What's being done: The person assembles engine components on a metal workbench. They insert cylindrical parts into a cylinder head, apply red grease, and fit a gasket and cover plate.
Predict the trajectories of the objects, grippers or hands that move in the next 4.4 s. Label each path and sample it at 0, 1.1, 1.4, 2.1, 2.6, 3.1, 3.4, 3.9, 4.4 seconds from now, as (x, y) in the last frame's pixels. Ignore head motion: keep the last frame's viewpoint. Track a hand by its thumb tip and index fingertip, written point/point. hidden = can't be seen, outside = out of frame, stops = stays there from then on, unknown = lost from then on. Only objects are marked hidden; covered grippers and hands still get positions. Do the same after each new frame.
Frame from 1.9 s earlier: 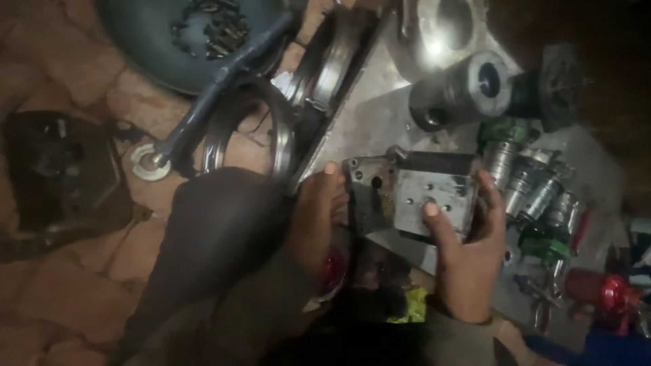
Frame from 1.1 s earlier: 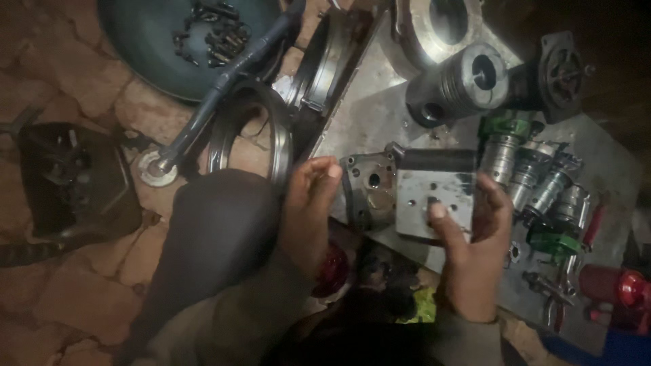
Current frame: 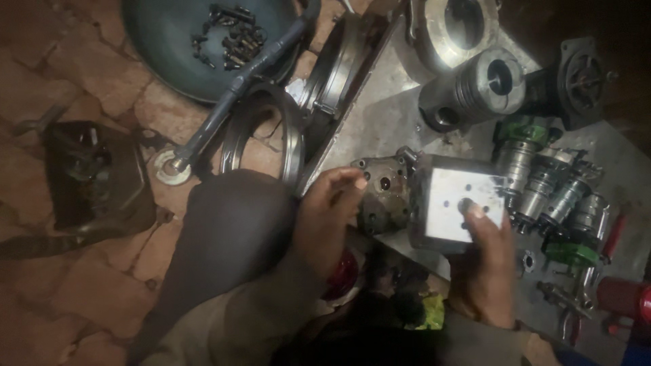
square metal pump housing: (458, 203) (420, 202) (434, 203) (445, 188) (480, 200) (416, 190) (417, 191) (413, 191) (407, 191)
square metal cover plate: (384, 193) (384, 193) (384, 193) (384, 193) (384, 193) (369, 187) (370, 195) (363, 195) (364, 191)
left hand: (361, 185)/(365, 176) (381, 181)/(377, 155) (434, 252)/(430, 158) (434, 179)/(406, 140) (353, 152)/(343, 136) (354, 157)/(361, 148) (365, 164)/(370, 155) (352, 157)/(361, 151) (355, 159)/(354, 150)
right hand: (472, 212)/(470, 187) (401, 245)/(465, 170) (418, 243)/(475, 176) (453, 230)/(509, 183) (456, 208)/(538, 167) (388, 205)/(446, 174) (386, 199)/(450, 171) (383, 206)/(449, 171) (377, 205)/(441, 169)

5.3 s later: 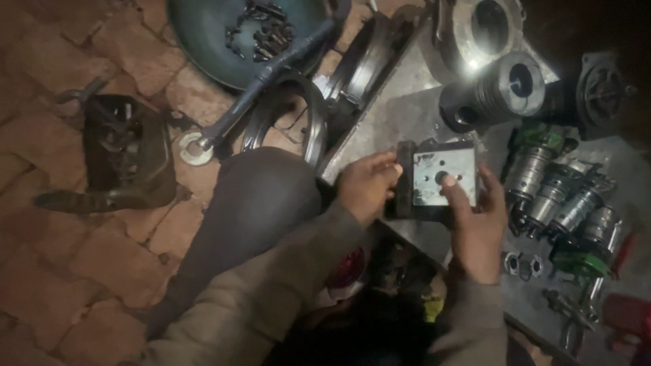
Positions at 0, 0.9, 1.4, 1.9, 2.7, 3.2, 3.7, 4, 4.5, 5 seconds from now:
square metal pump housing: (444, 179) (479, 196) (485, 195) (482, 199) (459, 197) (496, 198) (570, 217) (567, 213) (574, 212) (609, 222)
square metal cover plate: (403, 180) (452, 186) (464, 184) (448, 184) (422, 185) (451, 200) (462, 206) (460, 203) (470, 203) (525, 225)
left hand: (398, 168)/(397, 155) (438, 186)/(434, 157) (443, 187)/(444, 146) (424, 164)/(431, 153) (393, 166)/(402, 149) (402, 166)/(412, 148) (411, 169)/(414, 161) (415, 173)/(416, 164) (418, 168)/(419, 159) (466, 162)/(461, 140)
right hand: (447, 184)/(476, 165) (492, 203)/(469, 186) (490, 204)/(484, 183) (453, 206)/(526, 192) (428, 210)/(486, 197) (471, 205)/(516, 211) (624, 236)/(584, 207) (630, 235)/(587, 207) (637, 239)/(585, 203) outside/(624, 204)

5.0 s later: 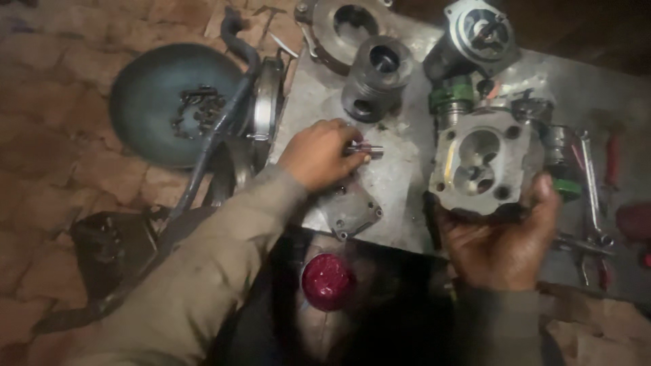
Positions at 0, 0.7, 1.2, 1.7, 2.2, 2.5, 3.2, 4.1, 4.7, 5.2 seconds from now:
square metal pump housing: (484, 165) (460, 168) (459, 177) (446, 180) (437, 179) (445, 171) (442, 177) (449, 172) (463, 171) (435, 173)
short gear shaft: (363, 149) (376, 140) (397, 164) (399, 167) (395, 166) (368, 140) (390, 161) (385, 151) (340, 143) (338, 137)
left hand: (365, 158)/(356, 140) (369, 155)/(362, 136) (389, 184)/(398, 143) (394, 182)/(398, 150) (395, 181)/(392, 146) (372, 152)/(364, 130) (392, 176)/(391, 152) (383, 171)/(383, 145) (345, 151)/(333, 135) (336, 141)/(329, 126)
right hand: (547, 175)/(499, 141) (516, 171)/(472, 149) (498, 174)/(472, 162) (475, 176)/(447, 160) (474, 175)/(441, 160) (488, 171)/(459, 156) (472, 172)/(443, 164) (486, 169)/(451, 155) (507, 162)/(475, 161) (480, 167)/(441, 169)

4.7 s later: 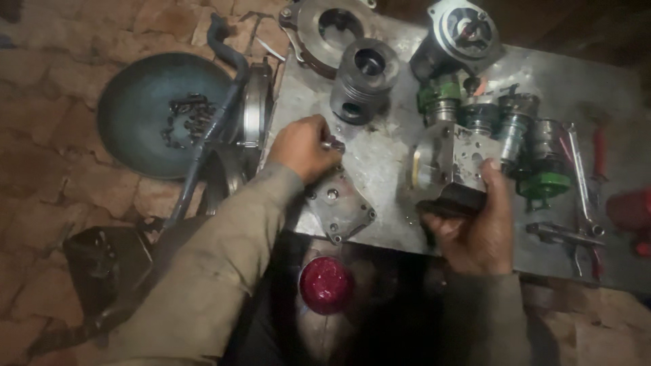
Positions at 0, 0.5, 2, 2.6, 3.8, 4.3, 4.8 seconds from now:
square metal pump housing: (453, 169) (427, 171) (412, 171) (416, 187) (412, 163) stops
left hand: (336, 153)/(323, 138) (327, 144)/(319, 129) (360, 128)/(352, 113) (377, 205)/(397, 127) (383, 145)/(375, 133) (428, 185)/(430, 167) (478, 248)/(484, 229)
right hand: (495, 158)/(464, 158) (470, 163)/(432, 167) (387, 182)/(419, 176) (453, 157)/(423, 165) (489, 167)/(487, 163) (510, 232)/(515, 211) (524, 230)/(529, 209)

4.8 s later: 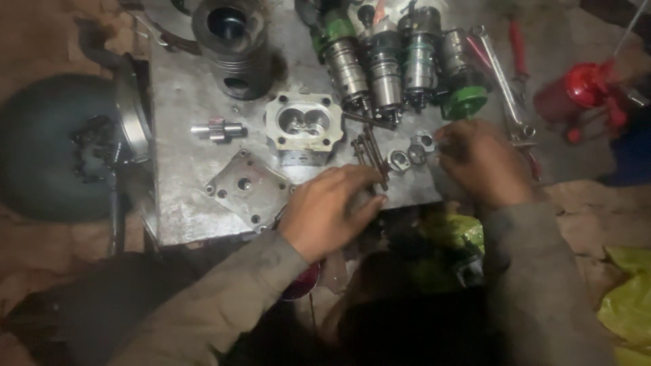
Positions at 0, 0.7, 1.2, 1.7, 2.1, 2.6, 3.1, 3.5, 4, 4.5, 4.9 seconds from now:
small metal bushing: (399, 160) (393, 158) (342, 186) (344, 189) (341, 187) (329, 191) (334, 196) (339, 197) stops
small metal bushing: (425, 141) (425, 141) (425, 141) (420, 140) (413, 144) (358, 195) (375, 189) (373, 190) (366, 191) stops
thin dark seal ring: (416, 151) (416, 151) (361, 180) (359, 183) (359, 181) (350, 181) (351, 190) (355, 191) (357, 192) (359, 191) (362, 191)
left hand: (379, 202)/(379, 179) (395, 169)/(397, 125) (349, 203)/(344, 154) (347, 202)/(346, 159) (347, 201)/(342, 155) (336, 207)/(328, 157) (338, 207)/(334, 164) (337, 212)/(339, 171) (339, 212)/(341, 170) (343, 212)/(344, 168) (354, 207)/(345, 177)
right hand: (441, 159)/(440, 136) (467, 124)/(477, 99) (470, 124)/(482, 101) (415, 155)/(420, 121) (412, 162)/(413, 130) (353, 212)/(355, 187) (366, 204)/(373, 173) (371, 210)/(375, 181) (366, 210)/(366, 176) (365, 212)/(361, 177) (366, 202)/(364, 184)

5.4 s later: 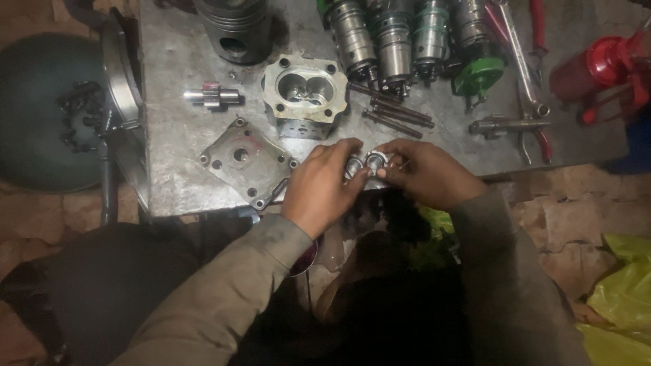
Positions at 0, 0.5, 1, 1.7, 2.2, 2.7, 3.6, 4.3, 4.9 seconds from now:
square metal pump housing: (305, 95) (305, 95) (305, 95) (305, 95) (305, 95) (295, 97) (286, 67) (302, 110) (302, 110)
left hand: (364, 173)/(355, 146) (370, 176)/(364, 160) (367, 176)/(361, 163) (365, 169)/(363, 153) (365, 166)/(362, 147) (66, 54)/(49, 39) (27, 82)/(12, 70) (103, 160)/(112, 91) (162, 215)/(132, 176)
right hand: (378, 171)/(375, 159) (384, 161)/(379, 161) (381, 174)/(377, 160) (375, 175)/(373, 162) (386, 168)/(378, 158) (303, 140)/(298, 33) (275, 106)/(295, 6) (449, 232)/(464, 211) (409, 207)/(423, 192)

